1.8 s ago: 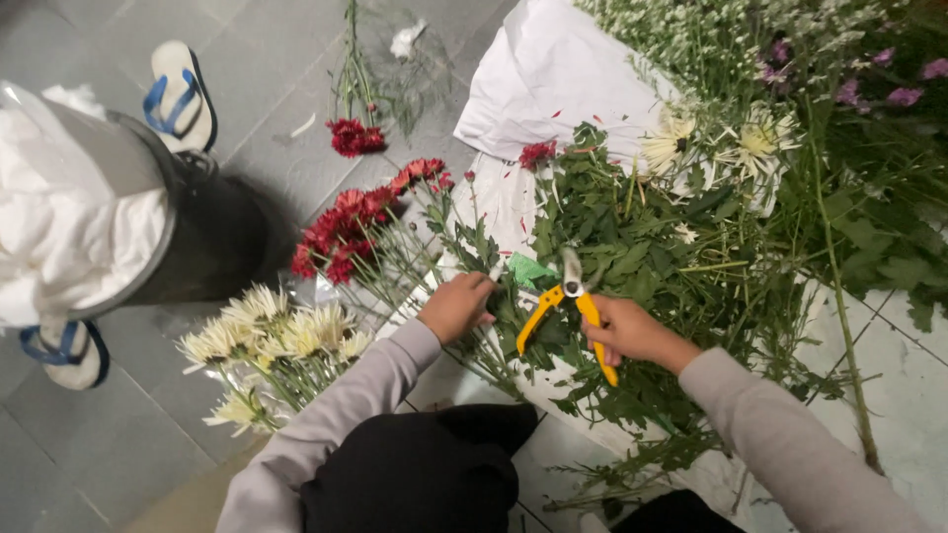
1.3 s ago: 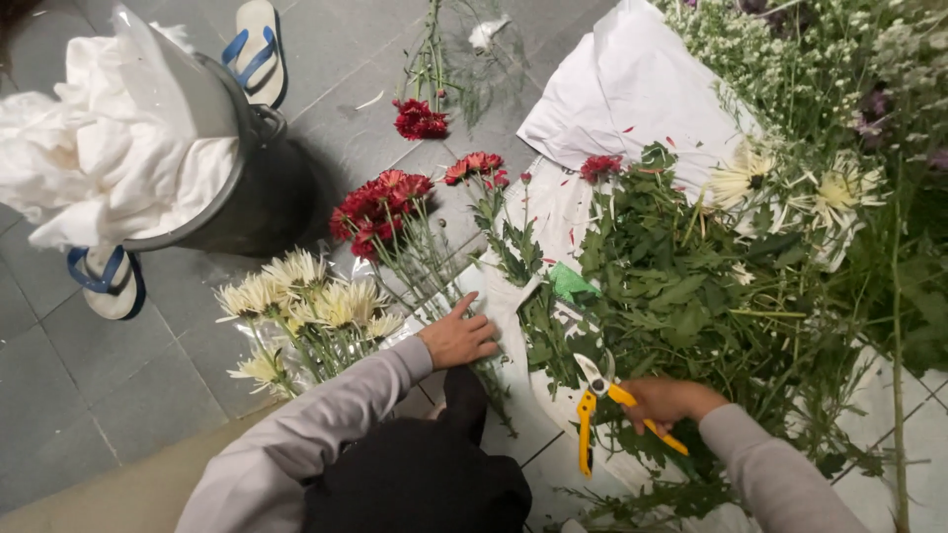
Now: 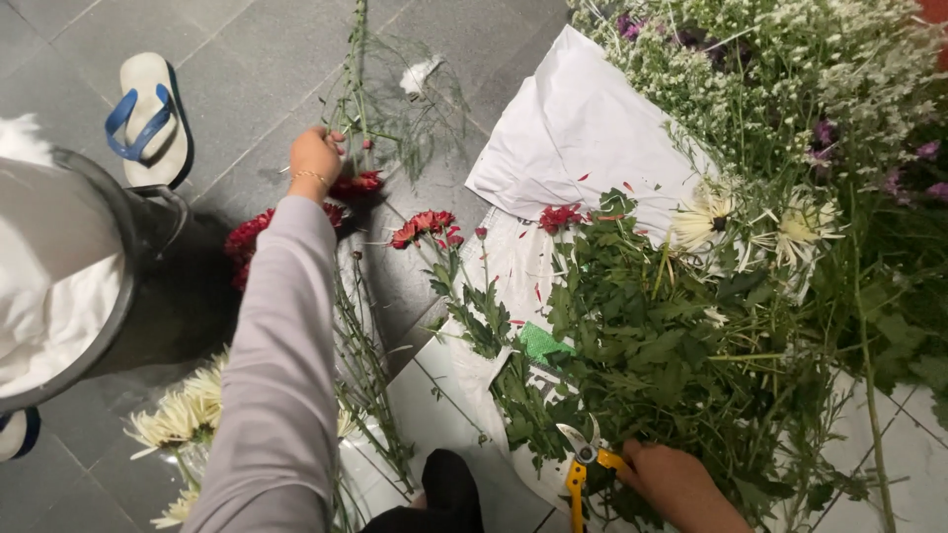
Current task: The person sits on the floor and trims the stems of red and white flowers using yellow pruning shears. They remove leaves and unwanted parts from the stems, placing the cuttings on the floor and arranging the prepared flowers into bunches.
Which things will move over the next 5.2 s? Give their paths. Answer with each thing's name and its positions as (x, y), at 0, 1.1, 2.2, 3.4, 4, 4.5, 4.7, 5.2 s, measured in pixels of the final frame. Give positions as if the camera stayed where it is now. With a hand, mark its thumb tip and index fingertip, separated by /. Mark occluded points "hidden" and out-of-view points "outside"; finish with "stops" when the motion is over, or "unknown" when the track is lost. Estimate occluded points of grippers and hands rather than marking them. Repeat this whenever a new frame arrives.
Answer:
trimmed red flower stem: (354, 111) (346, 362) hidden hidden hidden hidden hidden hidden
large red flower stem: (481, 318) (481, 318) (497, 326) (644, 223) (742, 234) (839, 283) (837, 283) (799, 285)
left hand: (326, 138)/(339, 141) (303, 271)/(295, 265) (482, 379)/(485, 374) (645, 239)/(638, 211) (775, 253)/(746, 239) (850, 303)/(819, 289) (842, 296)/(817, 288) (826, 314)/(780, 299)
right hand: (620, 473)/(634, 474) (415, 420)/(401, 400) (499, 396)/(526, 366) (652, 362)/(696, 334) (859, 373)/(860, 331) (910, 357)/(915, 336) (891, 361)/(878, 342) (833, 347)/(828, 333)

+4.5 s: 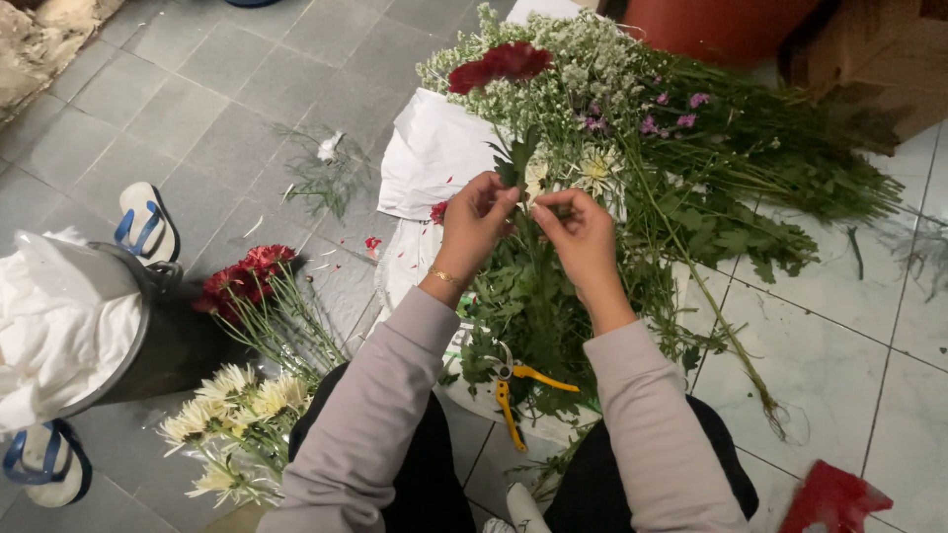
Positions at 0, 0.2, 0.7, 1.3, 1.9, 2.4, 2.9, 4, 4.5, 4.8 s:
large red flower stem: (520, 185) (519, 186) (512, 196) (465, 172) (469, 157) (455, 160) (449, 149) (555, 189) (553, 196) (559, 200)
left hand: (517, 192)/(510, 191) (515, 190)/(510, 191) (519, 204)/(504, 206) (484, 167)/(479, 170) (477, 168)/(479, 161) (462, 173)/(466, 175) (461, 168)/(461, 172) (555, 240)/(551, 238) stops
right hand: (536, 206)/(541, 196) (526, 210)/(526, 205) (523, 219)/(520, 212) (501, 234)/(500, 226) (497, 244)/(493, 238) (493, 263)/(496, 258) (521, 278)/(539, 246) (554, 195)/(571, 178) (556, 211)/(570, 200) (562, 197)/(568, 198)

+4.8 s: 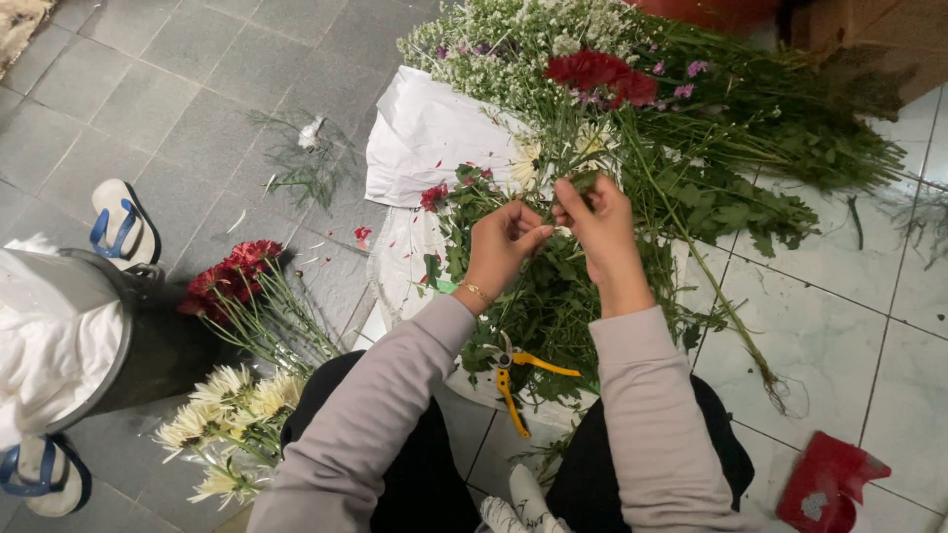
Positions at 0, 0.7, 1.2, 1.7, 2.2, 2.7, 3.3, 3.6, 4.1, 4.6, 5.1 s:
large red flower stem: (558, 192) (557, 196) (350, 126) (242, 334) (274, 351) (271, 331) stops
small red flower stem: (449, 219) (449, 219) (449, 219) (449, 219) (449, 219) (461, 244) (424, 227) (413, 214) (430, 209) (438, 207) (416, 201)
left hand: (553, 230)/(541, 228) (556, 236)/(545, 236) (364, 128)/(356, 130) (279, 350)/(273, 354) (305, 370)/(297, 371) (291, 374)/(271, 363) (382, 269)/(376, 251) (423, 219)/(414, 215) (446, 219)/(433, 216) (445, 221)/(434, 210) (404, 190)/(403, 190)
right hand: (560, 186)/(566, 186) (591, 165)/(586, 166) (509, 281)/(509, 254) (489, 279)/(491, 278) (460, 291)/(473, 278) (459, 283)/(469, 265) (441, 255)/(446, 246) (442, 259)/(445, 246) (456, 219)/(462, 213) (432, 233)/(436, 231) (443, 257)/(446, 269)

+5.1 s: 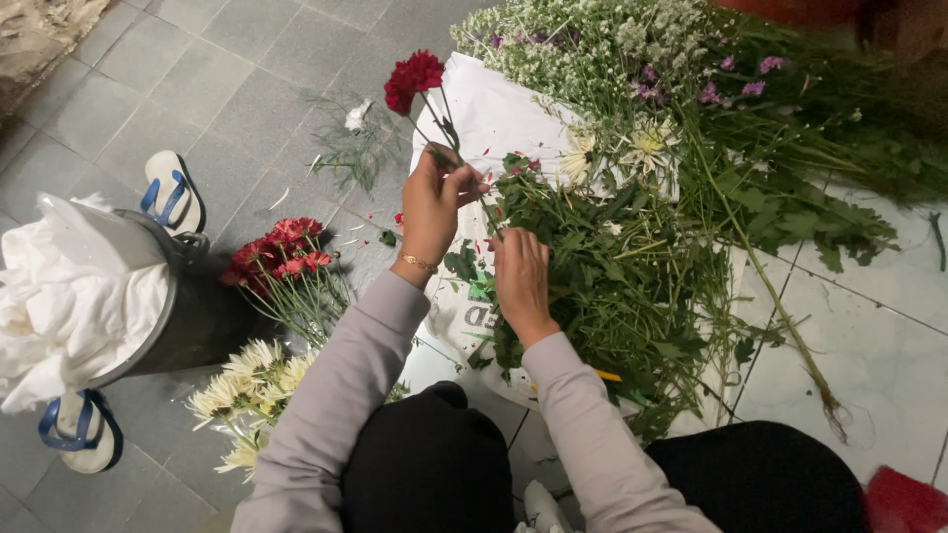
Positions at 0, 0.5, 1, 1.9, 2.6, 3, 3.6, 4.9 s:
small red flower stem: (471, 181) (405, 175) (504, 216) (509, 239) (448, 208) (374, 278) (289, 310) hidden
left hand: (463, 165)/(462, 165) (383, 155)/(383, 151) (506, 218)/(499, 209) (513, 234)/(513, 234) (444, 205)/(448, 207) (386, 289)/(384, 277) (318, 321)/(305, 317) (316, 350)/(287, 331)
right hand: (495, 240)/(496, 253) (512, 270)/(508, 278) (504, 209)/(532, 175) (525, 209)/(522, 200) (473, 270)/(483, 241) (398, 340)/(397, 324) (556, 299)/(571, 273) (734, 233)/(753, 232)

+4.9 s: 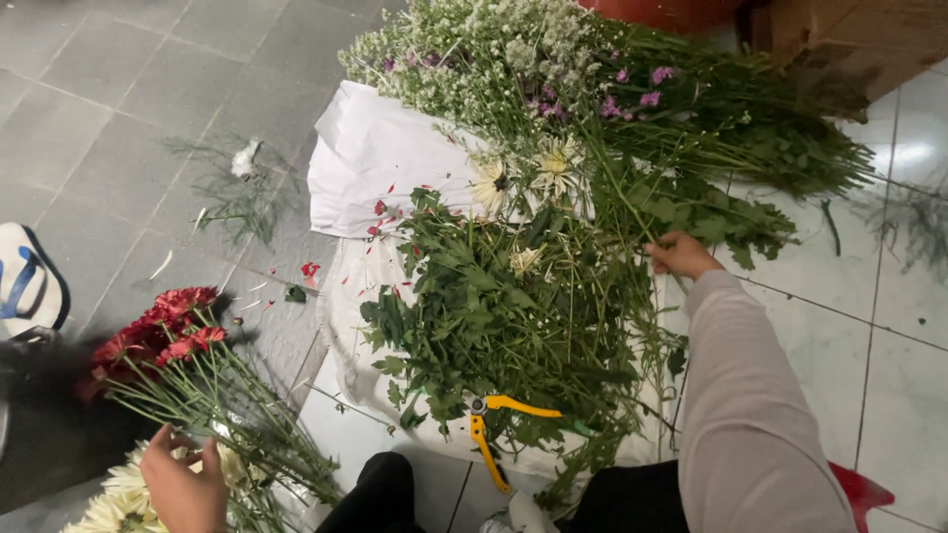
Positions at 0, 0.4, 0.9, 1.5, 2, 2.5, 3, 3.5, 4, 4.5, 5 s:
long white flower stem: (637, 219) (695, 137) (681, 72) (446, 179) (404, 186) (354, 178) (294, 182) (357, 196) (343, 206) (375, 218) (370, 216)
left hand: (211, 441)/(169, 428) (275, 414)/(244, 385) (317, 374)/(298, 349) (448, 155)/(449, 144) (390, 149)/(387, 144) (323, 137)/(320, 134) (276, 137)/(274, 128) (398, 164)/(363, 142) (363, 137)/(346, 146) (413, 143)/(400, 148) (418, 147)/(389, 147)
right hand: (643, 246)/(662, 240) (709, 146)/(708, 143) (684, 89)/(672, 79) (496, 221)/(508, 191) (561, 266)/(572, 245) (561, 273)/(557, 284) (605, 297)/(601, 301) (506, 283)/(498, 285) (496, 306)/(486, 304) (409, 171)/(410, 162) (425, 193)/(428, 180)

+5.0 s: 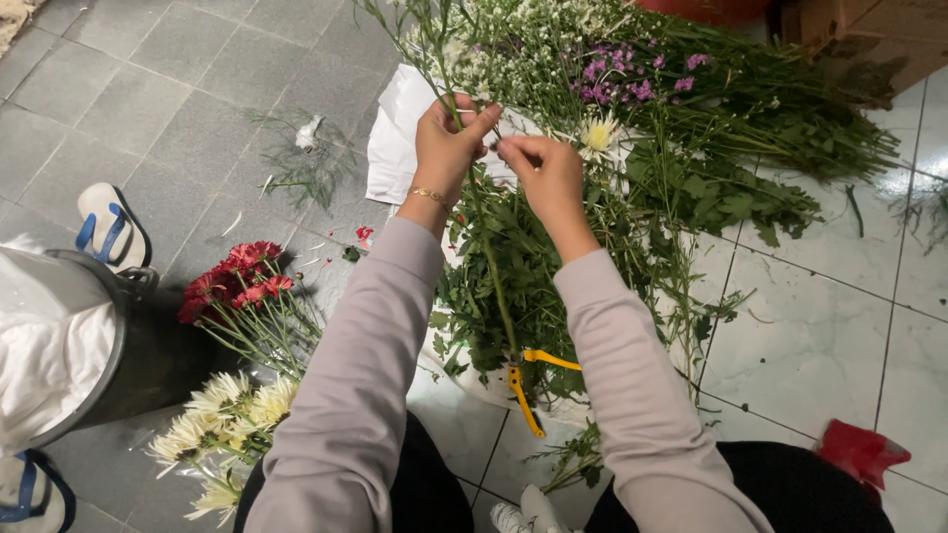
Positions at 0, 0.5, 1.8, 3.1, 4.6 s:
yellow pruning shears: (526, 370) (526, 370) (526, 370) (538, 369) (569, 339)
long white flower stem: (465, 155) (413, 136) (419, 152) (447, 119) (423, 121)
left hand: (497, 107)/(470, 108) (431, 64)/(408, 66) (417, 94)/(403, 77) (455, 107)/(441, 107) (425, 105)/(409, 101)
right hand: (500, 148)/(502, 137) (534, 243)/(535, 233) (719, 191)/(706, 181) (538, 417)/(550, 356) (570, 361)/(586, 332)

